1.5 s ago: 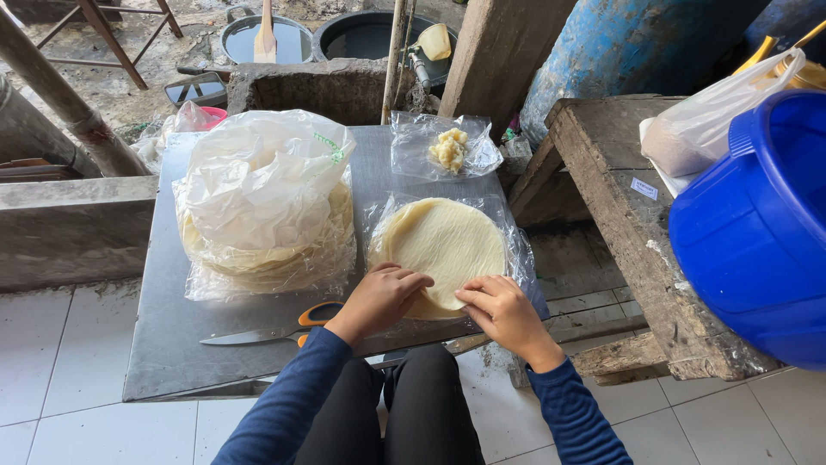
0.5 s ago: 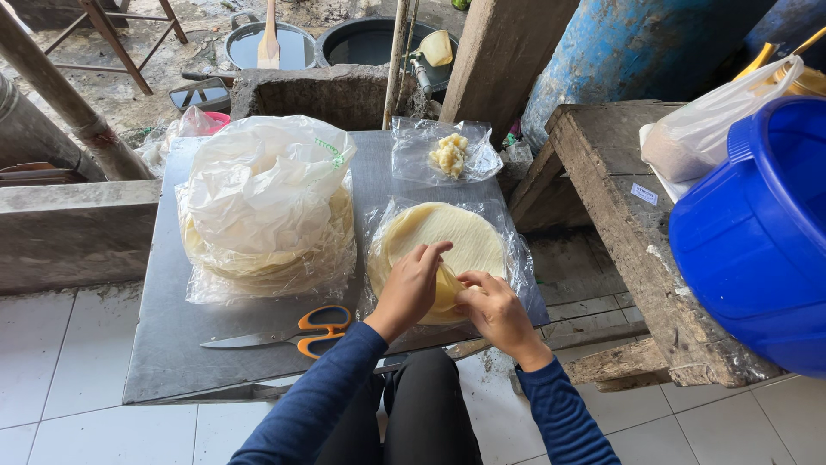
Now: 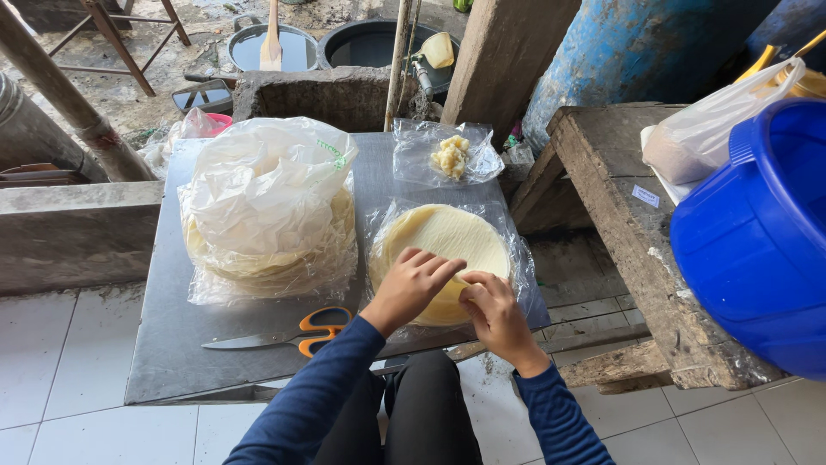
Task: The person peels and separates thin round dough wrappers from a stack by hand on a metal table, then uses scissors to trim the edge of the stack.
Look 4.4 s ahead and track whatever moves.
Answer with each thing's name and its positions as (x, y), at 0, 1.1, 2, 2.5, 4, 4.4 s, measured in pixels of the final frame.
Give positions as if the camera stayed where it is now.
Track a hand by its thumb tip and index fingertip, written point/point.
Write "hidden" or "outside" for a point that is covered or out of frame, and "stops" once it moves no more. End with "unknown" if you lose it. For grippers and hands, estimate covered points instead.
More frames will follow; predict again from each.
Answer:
thin round dough wrapper: (445, 258) (463, 278) (474, 197) (441, 256) (437, 243) (360, 333)
left hand: (445, 280)/(461, 262) (470, 215)/(472, 191) (457, 179)/(462, 165) (423, 301)/(428, 293) (410, 279)/(446, 265) (329, 314)/(373, 288)
right hand: (462, 302)/(463, 295) (494, 227)/(495, 220) (511, 182)/(506, 179) (473, 306)/(458, 297) (454, 268)/(451, 261) (367, 406)/(355, 401)

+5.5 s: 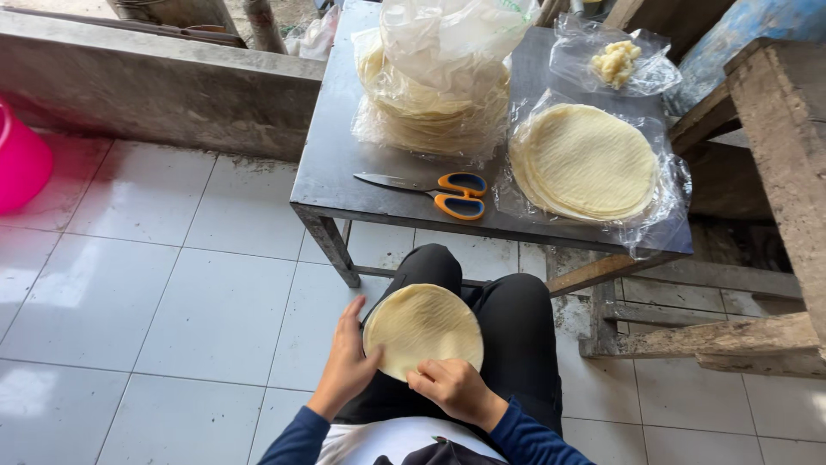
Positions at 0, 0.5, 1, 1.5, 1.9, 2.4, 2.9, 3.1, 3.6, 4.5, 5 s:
thin round dough wrapper: (423, 331) (427, 324) (422, 313) (422, 317) (426, 332) (479, 322) (468, 352) (474, 342) (492, 352) (481, 250) (467, 236)
left hand: (381, 353)/(362, 300) (398, 307)/(400, 295) (396, 291)/(395, 279) (398, 308)/(387, 291) (414, 312)/(423, 297) (472, 301)/(471, 260) (474, 299)/(483, 279) (471, 300)/(483, 285) (495, 337)/(506, 280) (471, 249)/(473, 191) (480, 218)/(479, 172)
right hand: (414, 384)/(412, 377) (444, 296)/(446, 296) (440, 285)/(446, 291) (441, 306)/(445, 315) (429, 324)/(436, 296) (501, 286)/(488, 268) (498, 325)/(498, 313) (509, 336)/(487, 333) (538, 332)/(509, 334) (502, 250)/(499, 220) (489, 218)/(505, 178)

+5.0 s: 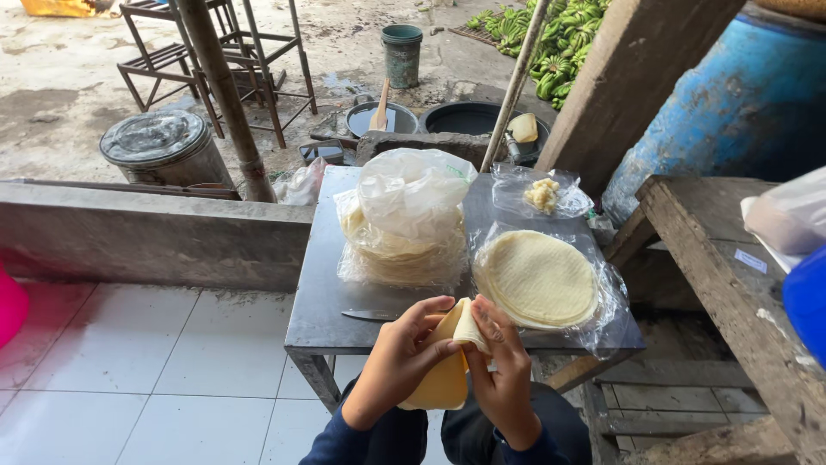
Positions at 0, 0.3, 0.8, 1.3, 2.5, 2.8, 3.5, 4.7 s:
thin round dough wrapper: (448, 358) (452, 402) (489, 444) (457, 316) (372, 269) (372, 266) (430, 297) (347, 325)
left hand: (457, 341)/(452, 300) (463, 366)/(464, 319) (489, 450)/(495, 365) (445, 308)/(426, 269) (340, 257)/(358, 246) (361, 262)/(360, 243) (424, 323)/(398, 276) (324, 338)/(340, 319)
right hand: (466, 339)/(474, 304) (471, 376)/(477, 332) (509, 431)/(500, 390) (470, 317)/(482, 284) (379, 288)/(376, 276) (396, 289)/(420, 256) (459, 293)/(442, 284) (429, 311)/(427, 308)

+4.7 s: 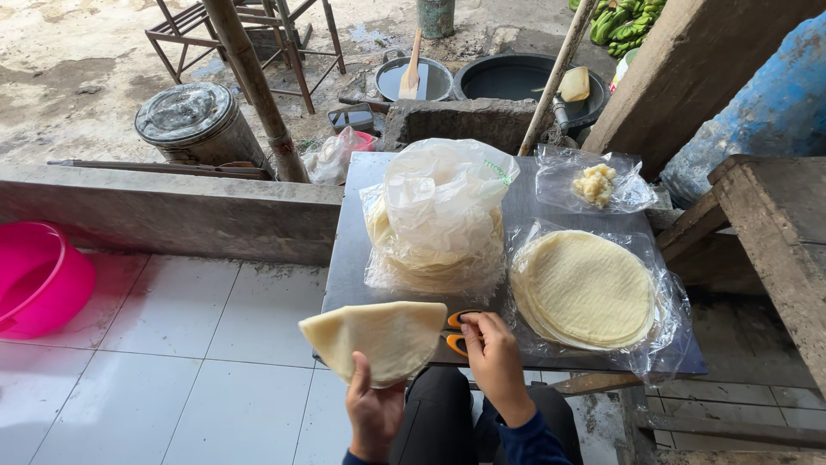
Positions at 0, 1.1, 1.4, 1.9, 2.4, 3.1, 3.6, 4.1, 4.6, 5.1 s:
thin round dough wrapper: (377, 340) (416, 321) (404, 321) (314, 332) (346, 313) (434, 324) (416, 331) (401, 322) (402, 321) (406, 314)
crumpled white plastic bag: (447, 194) (447, 194) (447, 194) (447, 195) (475, 174) (467, 180) stops
left hand: (353, 356)/(370, 332) (364, 327)/(397, 301) (353, 329)/(383, 303) (273, 357)/(295, 326) (301, 328)/(330, 299) (380, 309)/(421, 295) (384, 298)/(417, 296) (364, 287)/(403, 280) (370, 288)/(408, 281) (375, 290)/(414, 284)
right hand: (466, 327)/(464, 322) (530, 406)/(553, 365) (529, 402)/(569, 357) (404, 282)/(372, 252) (388, 275)/(380, 234) (461, 334)/(504, 275) (445, 377)/(421, 364) (431, 371)/(416, 361) (427, 361)/(427, 342) (422, 354)/(421, 337)

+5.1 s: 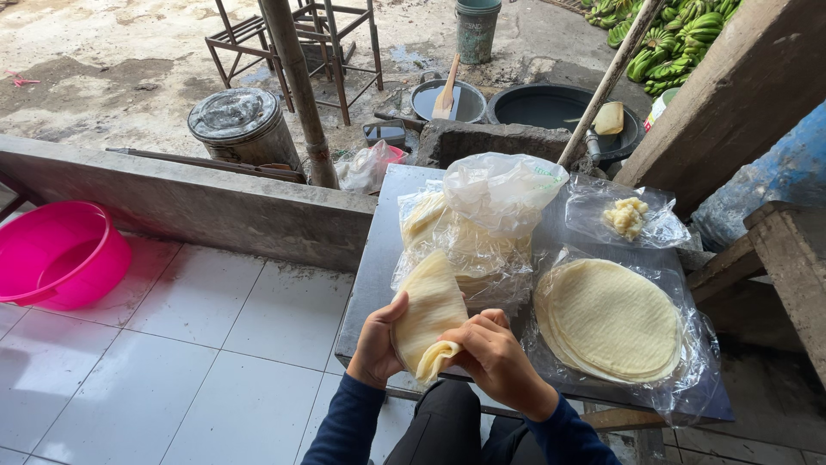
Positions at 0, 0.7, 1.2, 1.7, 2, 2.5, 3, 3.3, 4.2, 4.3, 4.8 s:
thin round dough wrapper: (430, 318) (428, 310) (431, 313) (440, 316) (440, 320) (447, 316) (453, 325) (456, 327) (453, 324) (451, 321) (438, 307)
left hand: (401, 291)/(439, 289) (391, 299)/(427, 284) (395, 302)/(433, 282) (414, 317)/(446, 293) (408, 320)/(443, 297) (446, 333)/(461, 307) (464, 354)/(472, 317) (468, 358)/(476, 320) (463, 356)/(471, 318) (457, 348)/(467, 316) (412, 313)/(422, 296)
right hand: (443, 358)/(443, 340) (465, 317)/(471, 310) (466, 317)/(469, 316) (483, 301)/(482, 306) (481, 302)/(486, 302) (467, 300)/(482, 294) (451, 287)/(467, 282) (452, 282)/(467, 280) (454, 285)/(469, 279) (463, 293)/(471, 280) (536, 310)/(502, 298)

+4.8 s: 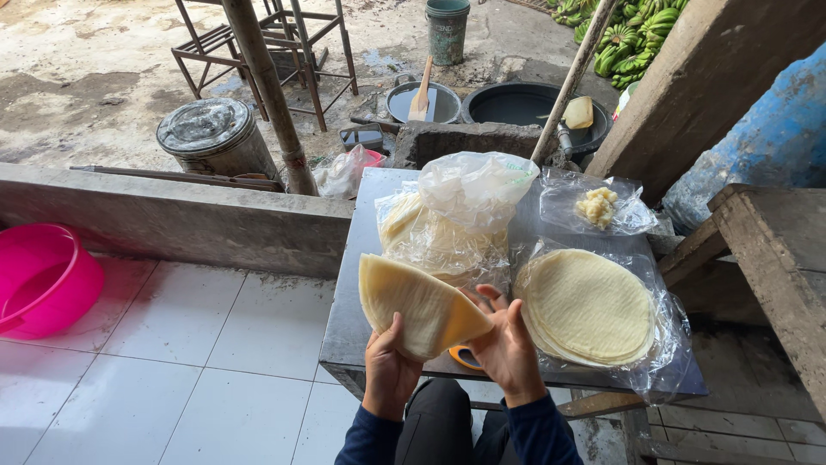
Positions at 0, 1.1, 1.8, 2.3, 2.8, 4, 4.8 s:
thin round dough wrapper: (419, 307) (447, 338) (444, 335) (448, 333) (447, 331) (452, 341) (452, 348)
left hand: (394, 315)/(404, 298) (409, 322)/(433, 308) (410, 315)/(435, 309) (426, 326)/(447, 316) (419, 322)/(446, 310) (440, 331)/(463, 306) (449, 326)/(471, 315)
right hand: (514, 305)/(481, 294) (481, 378)/(479, 359) (483, 368)/(477, 357) (479, 337)/(478, 334) (474, 333)/(488, 316) (476, 335)/(478, 289) (471, 388)/(477, 366)

